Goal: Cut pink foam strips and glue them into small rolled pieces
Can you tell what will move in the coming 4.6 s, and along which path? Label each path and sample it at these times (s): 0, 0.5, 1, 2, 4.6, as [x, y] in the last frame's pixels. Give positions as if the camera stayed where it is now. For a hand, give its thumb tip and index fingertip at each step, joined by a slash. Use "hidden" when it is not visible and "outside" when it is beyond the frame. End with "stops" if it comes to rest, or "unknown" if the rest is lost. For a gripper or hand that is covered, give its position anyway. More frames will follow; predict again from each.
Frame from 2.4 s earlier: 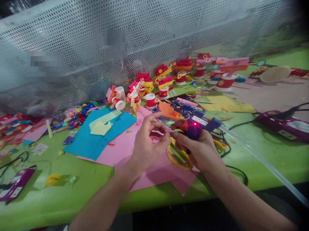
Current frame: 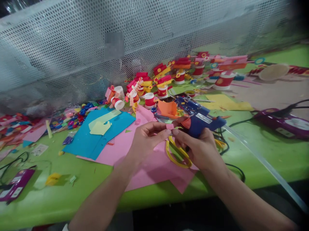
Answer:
blue hot glue gun: [202, 121] [203, 118] [203, 117] [210, 115] [204, 122]
small fringed pink foam piece: [170, 127] [176, 129] [177, 127] [179, 123] [173, 129]
left hand: [173, 131]/[169, 127] [171, 131]/[165, 127] [167, 129]/[160, 131] [157, 121]/[158, 122] [170, 127]/[166, 128]
right hand: [171, 129]/[175, 126] [174, 126]/[178, 123] [174, 126]/[180, 123] [178, 124]/[185, 122] [173, 128]/[175, 127]

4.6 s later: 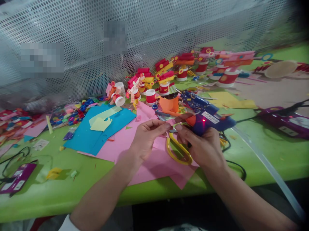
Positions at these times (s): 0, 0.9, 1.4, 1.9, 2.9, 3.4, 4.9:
small fringed pink foam piece: [175, 126] [171, 123] [168, 122] [170, 123] [154, 116] [171, 125] [152, 107]
left hand: [172, 124]/[167, 125] [176, 126]/[168, 125] [172, 123]/[167, 123] [171, 123]/[168, 124] [154, 116]/[153, 117] [172, 131]/[168, 121] [155, 113]/[150, 105]

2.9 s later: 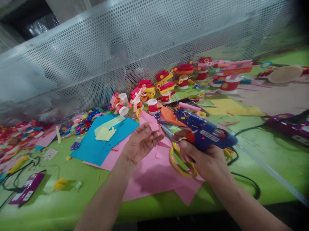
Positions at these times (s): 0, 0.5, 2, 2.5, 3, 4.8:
blue hot glue gun: [204, 132] [213, 130] hidden hidden [197, 143] [194, 143]
small fringed pink foam piece: [154, 127] [171, 135] [152, 119] stops
left hand: [154, 128]/[153, 128] [172, 142]/[168, 132] [154, 124]/[150, 116] stops

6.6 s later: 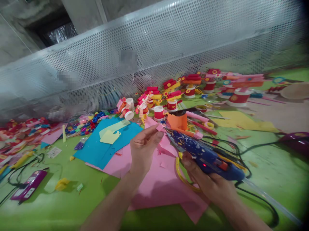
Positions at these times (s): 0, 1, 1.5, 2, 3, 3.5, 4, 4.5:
blue hot glue gun: [206, 157] [206, 157] [208, 158] [220, 144] [222, 143] [210, 146] [219, 145] [217, 145]
small fringed pink foam piece: [160, 128] [160, 127] [159, 127] [171, 135] [184, 147] [179, 152] stops
left hand: [163, 133]/[157, 124] [162, 132]/[156, 123] [159, 130]/[156, 123] [170, 136]/[171, 132] [183, 149]/[178, 140] [176, 155]/[176, 152] [180, 158]/[179, 148] [178, 156]/[176, 150]
right hand: [183, 158]/[183, 168] [182, 157]/[184, 169] [182, 159]/[189, 173] [182, 147]/[188, 140] [184, 150]/[191, 146] [178, 156]/[184, 151] stops

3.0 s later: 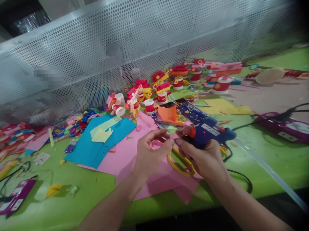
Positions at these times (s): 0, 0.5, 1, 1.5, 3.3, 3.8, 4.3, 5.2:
blue hot glue gun: [206, 128] [197, 133] [204, 131] [202, 131] [216, 127] [235, 120] [229, 121] [230, 123]
small fringed pink foam piece: [174, 137] [169, 142] [170, 141] [171, 141] [155, 129] [158, 131] [159, 131] [167, 134]
left hand: [172, 139]/[168, 131] [167, 146]/[166, 143] [170, 147]/[169, 138] [169, 146]/[166, 141] [155, 131]/[154, 131] [158, 133]/[158, 132] [159, 134]/[158, 132] [166, 137]/[164, 136]
right hand: [173, 139]/[180, 135] [169, 146]/[174, 140] [169, 143]/[177, 139] [169, 144]/[176, 139] [206, 144]/[207, 137] [249, 129]/[237, 116] [241, 125]/[236, 115] [166, 140]/[167, 134]

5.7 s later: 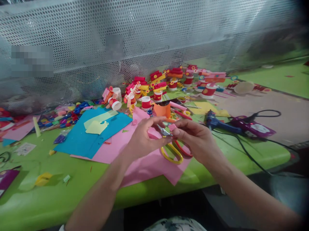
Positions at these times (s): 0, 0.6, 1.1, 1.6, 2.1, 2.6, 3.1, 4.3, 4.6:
small fringed pink foam piece: [172, 128] [183, 137] [169, 142] [167, 144] [168, 143] [161, 136] [165, 136] [164, 142] [161, 142]
left hand: [170, 137]/[167, 120] [131, 124]/[132, 123] [165, 148]/[165, 142] [168, 150]/[165, 147] [167, 144]/[165, 145] [159, 135]/[159, 138] [164, 138]/[164, 141] [154, 138]/[153, 139] [156, 142]/[159, 143]
right hand: [171, 130]/[173, 128] [183, 138]/[182, 138] [166, 145]/[168, 143] [166, 146]/[167, 147] [165, 147]/[168, 146] [169, 143]/[164, 140] [162, 136]/[162, 139] [157, 144]/[164, 146] [156, 144]/[163, 145]

